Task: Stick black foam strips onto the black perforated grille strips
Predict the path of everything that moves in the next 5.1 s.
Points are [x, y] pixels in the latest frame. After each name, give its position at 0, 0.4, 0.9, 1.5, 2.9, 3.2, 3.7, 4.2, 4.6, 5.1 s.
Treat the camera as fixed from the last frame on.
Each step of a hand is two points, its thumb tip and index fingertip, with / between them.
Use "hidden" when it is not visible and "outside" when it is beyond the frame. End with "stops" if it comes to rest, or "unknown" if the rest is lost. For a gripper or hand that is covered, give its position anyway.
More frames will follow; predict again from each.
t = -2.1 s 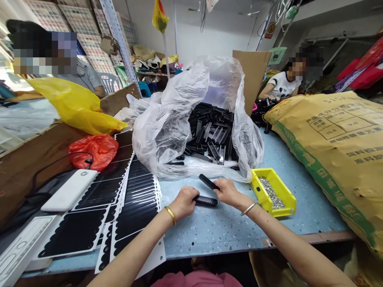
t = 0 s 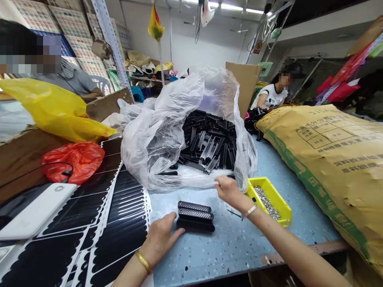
black perforated grille strip: [196, 214] [196, 214] [196, 214] [196, 214] [196, 214] [196, 207] stops
black perforated grille strip: [196, 225] [196, 222] [196, 221] [197, 221] [197, 221] [196, 213] stops
black perforated grille strip: hidden [208, 162] [207, 203] [201, 254] [198, 229] [196, 220] stops
black perforated grille strip: hidden hidden hidden hidden hidden hidden hidden hidden [221, 155] [197, 218]
left hand: [179, 227]/[176, 226] [181, 222]/[180, 221] [200, 227]/[198, 206] [184, 275]/[190, 268] [179, 235]/[177, 205] [184, 230]/[184, 204] [185, 227]/[184, 200] [180, 222]/[174, 195] [182, 210]/[177, 191] [191, 220]/[190, 211]
right hand: [217, 187]/[214, 185] [210, 167]/[209, 163] [209, 203]/[211, 207] [213, 250]/[215, 243] [217, 238]/[214, 214] [213, 224]/[206, 212] [241, 216]/[242, 221] [218, 160]/[222, 161] [220, 164]/[223, 164] [209, 224]/[209, 212]

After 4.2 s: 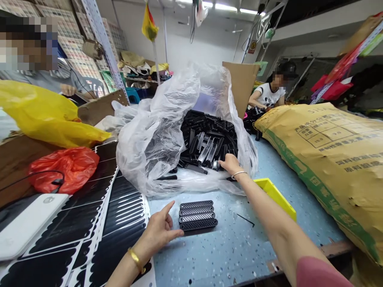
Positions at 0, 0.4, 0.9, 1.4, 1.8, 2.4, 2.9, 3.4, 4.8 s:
black perforated grille strip: hidden [222, 157] [201, 227] [205, 246] [205, 264] [202, 233] stops
left hand: [183, 230]/[175, 200] [184, 217]/[178, 197] [195, 230]/[194, 220] [196, 260]/[195, 237] [194, 271]/[196, 256] [184, 241]/[180, 232] [182, 204]/[181, 193] [185, 205]/[186, 197] [182, 206]/[179, 198]
right hand: [219, 162]/[223, 162] [222, 166]/[225, 165] [215, 233]/[214, 219] [223, 247]/[218, 240] [223, 260]/[223, 253] [219, 238]/[218, 219] [222, 192]/[215, 194] [218, 195]/[212, 198] [268, 204]/[267, 209]

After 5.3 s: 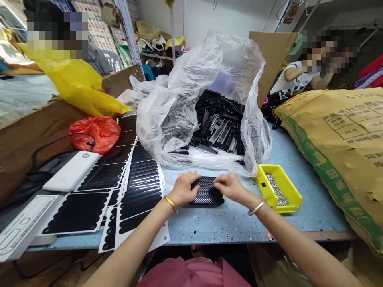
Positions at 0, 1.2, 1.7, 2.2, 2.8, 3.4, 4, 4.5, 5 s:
left hand: [196, 186]/[201, 177] [195, 177]/[198, 178] [194, 178]/[197, 178] [194, 178]/[197, 179] [195, 178]/[197, 178] [194, 178]/[196, 177] [194, 174]/[189, 174] [193, 176]/[192, 181] [194, 176]/[192, 179]
right hand: [218, 183]/[215, 186] [211, 176]/[209, 176] [215, 178]/[212, 179] [218, 179]/[219, 179] stops

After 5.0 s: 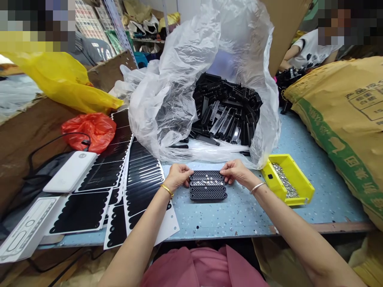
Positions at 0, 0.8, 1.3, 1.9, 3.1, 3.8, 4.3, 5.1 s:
left hand: [194, 171]/[192, 174] [195, 170]/[192, 174] [195, 171]/[193, 174] [196, 172]/[192, 173] [192, 176]/[187, 167] [201, 174]/[197, 163] [195, 176]/[187, 167] [196, 177]/[193, 175]
right hand: [219, 173]/[223, 173] [219, 174]/[223, 173] [219, 174]/[222, 173] [219, 173]/[222, 173] [213, 180]/[225, 184] [215, 176]/[224, 182] [217, 177]/[225, 182] [220, 178]/[225, 181]

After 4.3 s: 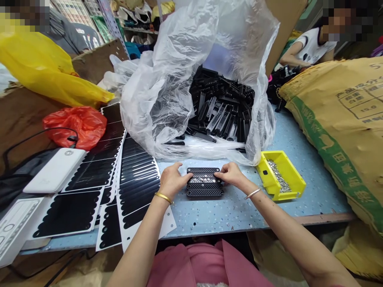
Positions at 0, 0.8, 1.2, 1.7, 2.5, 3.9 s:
left hand: [191, 173]/[183, 165] [192, 174]/[189, 172] [194, 174]/[189, 173] [194, 174]/[189, 172] [193, 174]/[190, 172] [192, 177]/[187, 178]
right hand: [214, 174]/[221, 178] [217, 175]/[222, 177] [215, 176]/[222, 177] [215, 176]/[221, 177] [215, 176]/[221, 178] [218, 181]/[222, 183]

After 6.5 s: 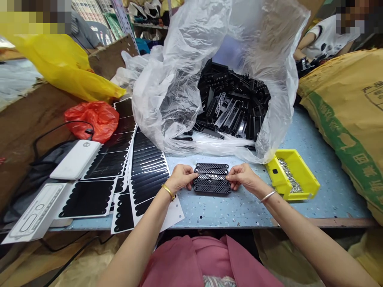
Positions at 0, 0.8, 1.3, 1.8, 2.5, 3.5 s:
left hand: [199, 174]/[195, 178] [196, 170]/[192, 177] [205, 174]/[207, 175] [202, 183]/[204, 183] [202, 180]/[192, 187] [198, 180]/[192, 188]
right hand: [224, 178]/[230, 179] [225, 177]/[230, 180] [214, 171]/[211, 173] [218, 183]/[215, 184] [218, 181]/[229, 189] [226, 181]/[230, 189]

